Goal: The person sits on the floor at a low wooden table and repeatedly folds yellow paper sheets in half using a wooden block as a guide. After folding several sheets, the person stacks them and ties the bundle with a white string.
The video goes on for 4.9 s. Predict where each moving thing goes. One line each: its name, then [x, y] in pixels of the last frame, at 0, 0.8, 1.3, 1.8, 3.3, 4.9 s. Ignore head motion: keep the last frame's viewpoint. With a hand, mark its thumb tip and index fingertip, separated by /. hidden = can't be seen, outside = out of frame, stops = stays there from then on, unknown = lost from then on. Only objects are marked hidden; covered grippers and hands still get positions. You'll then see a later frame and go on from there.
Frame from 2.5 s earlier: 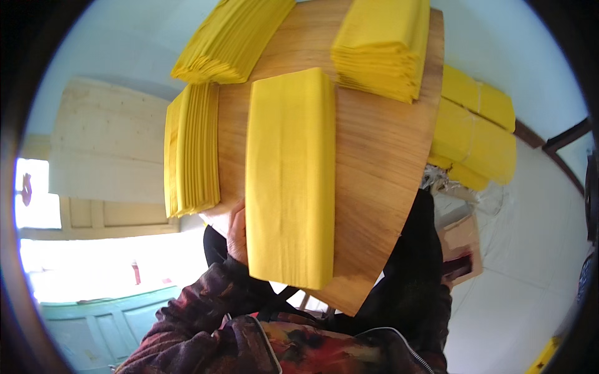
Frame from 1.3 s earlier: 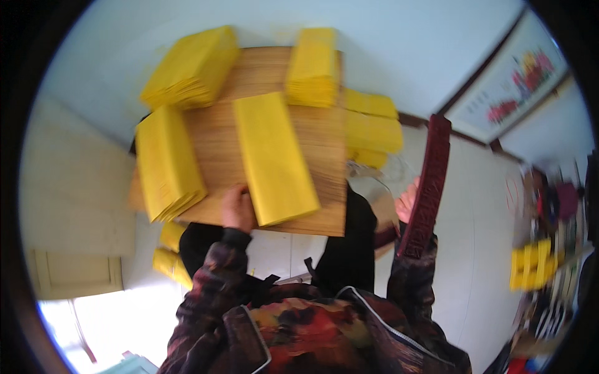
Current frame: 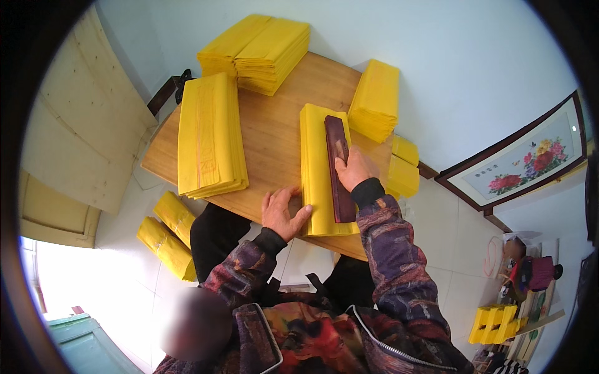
dark red wooden stamp block: [340, 168] [328, 165] [360, 151] [387, 223] [390, 234] [359, 178]
folded yellow paper sheet: [321, 170] [321, 170] [317, 164] [315, 159] [194, 123] [203, 131]
left hand: [309, 210]/[296, 189] [310, 183]/[297, 173] [302, 170]/[296, 172] [292, 162]/[291, 159] [186, 133]/[186, 113] [312, 238]/[301, 198]
right hand: [339, 160]/[351, 159] [328, 155]/[338, 156] [371, 142]/[366, 149] [400, 222]/[390, 215] [405, 232]/[391, 227] [373, 171]/[360, 166]

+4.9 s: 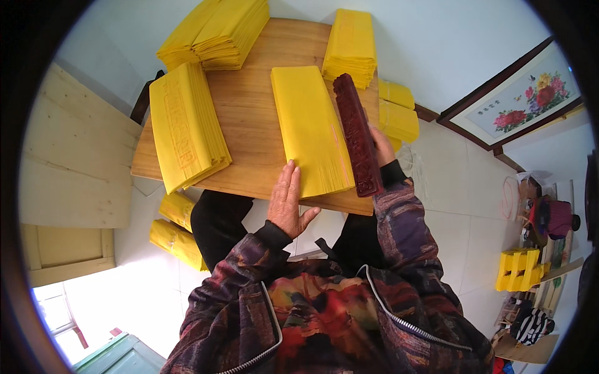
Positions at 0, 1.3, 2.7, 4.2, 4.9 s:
dark red wooden stamp block: [358, 134] [328, 121] [319, 126] [386, 157] [361, 153]
left hand: [320, 208]/[297, 168] [326, 205]/[322, 175] [332, 212]/[334, 191] [285, 147]/[276, 135] [292, 129]/[280, 128]
right hand: [371, 124]/[356, 121] [327, 113]/[340, 111] [317, 117]/[330, 114] [399, 149]/[385, 142] [374, 143]/[356, 138]

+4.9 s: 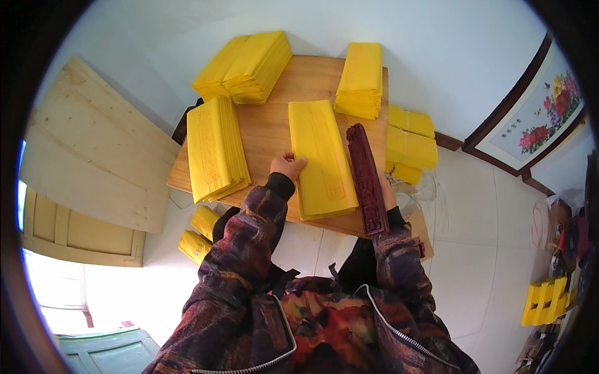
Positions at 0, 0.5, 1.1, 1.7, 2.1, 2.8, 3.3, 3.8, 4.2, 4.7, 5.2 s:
dark red wooden stamp block: [367, 180] [366, 179] [388, 182] [394, 185] [385, 174] [346, 145] [347, 146] [331, 153] [332, 157] [329, 157] [326, 157]
folded yellow paper sheet: [321, 159] [323, 157] [268, 136] [214, 146] [208, 150] stops
left hand: [306, 158]/[297, 157] [308, 157]/[301, 158] [249, 147]/[244, 142] [196, 147]/[195, 149] [186, 147]/[176, 137] [324, 230]/[312, 197] [328, 229]/[326, 203] [330, 231]/[328, 204] [332, 232]/[331, 210] [334, 231]/[335, 217] [335, 230]/[333, 215]
right hand: [379, 170]/[363, 166] [379, 170]/[361, 168] [401, 177]/[389, 171] [406, 177]/[395, 173] [392, 167]/[385, 165] [352, 130]/[350, 139] [349, 133]/[353, 139] [327, 144]/[340, 141] [327, 149]/[338, 145] stops

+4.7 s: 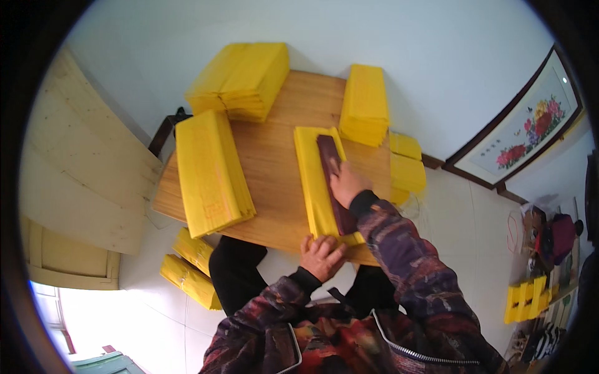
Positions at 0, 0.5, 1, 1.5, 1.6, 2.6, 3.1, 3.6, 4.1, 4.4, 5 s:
dark red wooden stamp block: [335, 184] [331, 184] [422, 191] [407, 227] [407, 226] [403, 227] [405, 227] [386, 202] [359, 175] [355, 182] [348, 181]
folded yellow paper sheet: [321, 185] [321, 185] [321, 185] [322, 185] [322, 185] [193, 162] [206, 164] [205, 174] stops
left hand: [342, 259]/[345, 246] [343, 258]/[344, 245] [341, 254]/[340, 237] [302, 185]/[296, 185] [304, 185]/[297, 186] [177, 170]/[173, 163] [185, 168]/[182, 162] [247, 215]/[246, 201] [332, 248]/[311, 220] [334, 233]/[314, 206] [339, 237]/[322, 209]
right hand: [332, 176]/[343, 172] [331, 176]/[341, 173] [426, 189]/[417, 182] [418, 225]/[406, 222] [418, 225]/[405, 221] [419, 221]/[405, 226] [419, 223]/[408, 221] [398, 192]/[389, 193] [367, 162]/[366, 170] [367, 171]/[358, 174] [350, 169]/[356, 170]

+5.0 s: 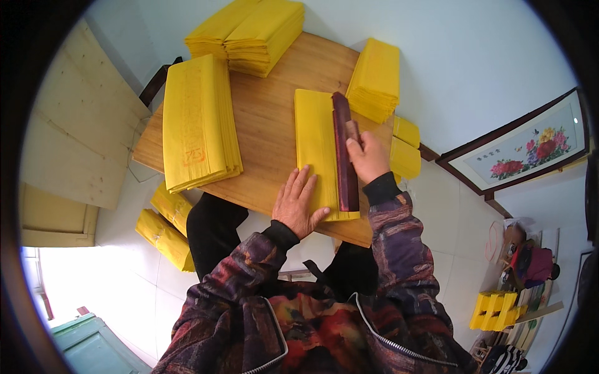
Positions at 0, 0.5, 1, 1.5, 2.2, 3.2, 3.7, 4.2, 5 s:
dark red wooden stamp block: [345, 151] [334, 151] [332, 154] [331, 154] [328, 153] [360, 143] [387, 216] stops
folded yellow paper sheet: [321, 153] [321, 153] [321, 153] [321, 153] [321, 153] [321, 155] [319, 153] [316, 152] [197, 111]
left hand: [328, 209]/[313, 177] [328, 209]/[313, 178] [330, 212]/[314, 179] [327, 225]/[326, 212] [311, 208]/[314, 190] [304, 171]/[297, 172] [301, 159]/[296, 157] [302, 159]/[292, 148] [180, 134]/[176, 114]
right hand: [350, 140]/[356, 143] [332, 140]/[345, 142] [329, 145]/[341, 145] [327, 144]/[341, 145] [326, 143]/[340, 143] [374, 136]/[367, 142] [389, 217]/[383, 208] [391, 216]/[382, 207] [399, 213]/[385, 211]

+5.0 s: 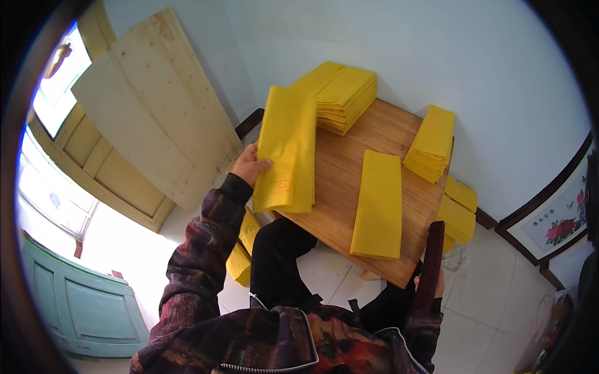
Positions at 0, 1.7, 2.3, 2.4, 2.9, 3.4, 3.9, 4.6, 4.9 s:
dark red wooden stamp block: [430, 268] [441, 322] [404, 320] [404, 319] [398, 322] [420, 322] [458, 308] [408, 196] [408, 211]
left hand: [272, 162]/[271, 148] [330, 220]/[328, 205] [316, 204]/[313, 196] [322, 205]/[316, 196] [311, 211]/[302, 192] [325, 219]/[320, 208] [340, 214]/[334, 204] [357, 258]/[353, 220] [362, 260]/[354, 225]
right hand: [442, 268]/[430, 264] [451, 320]/[444, 321] [405, 318]/[405, 326] [404, 317]/[405, 325] [398, 315]/[400, 323] [408, 328]/[412, 331] [464, 312]/[458, 308] [420, 188]/[415, 190] [420, 206]/[414, 203]

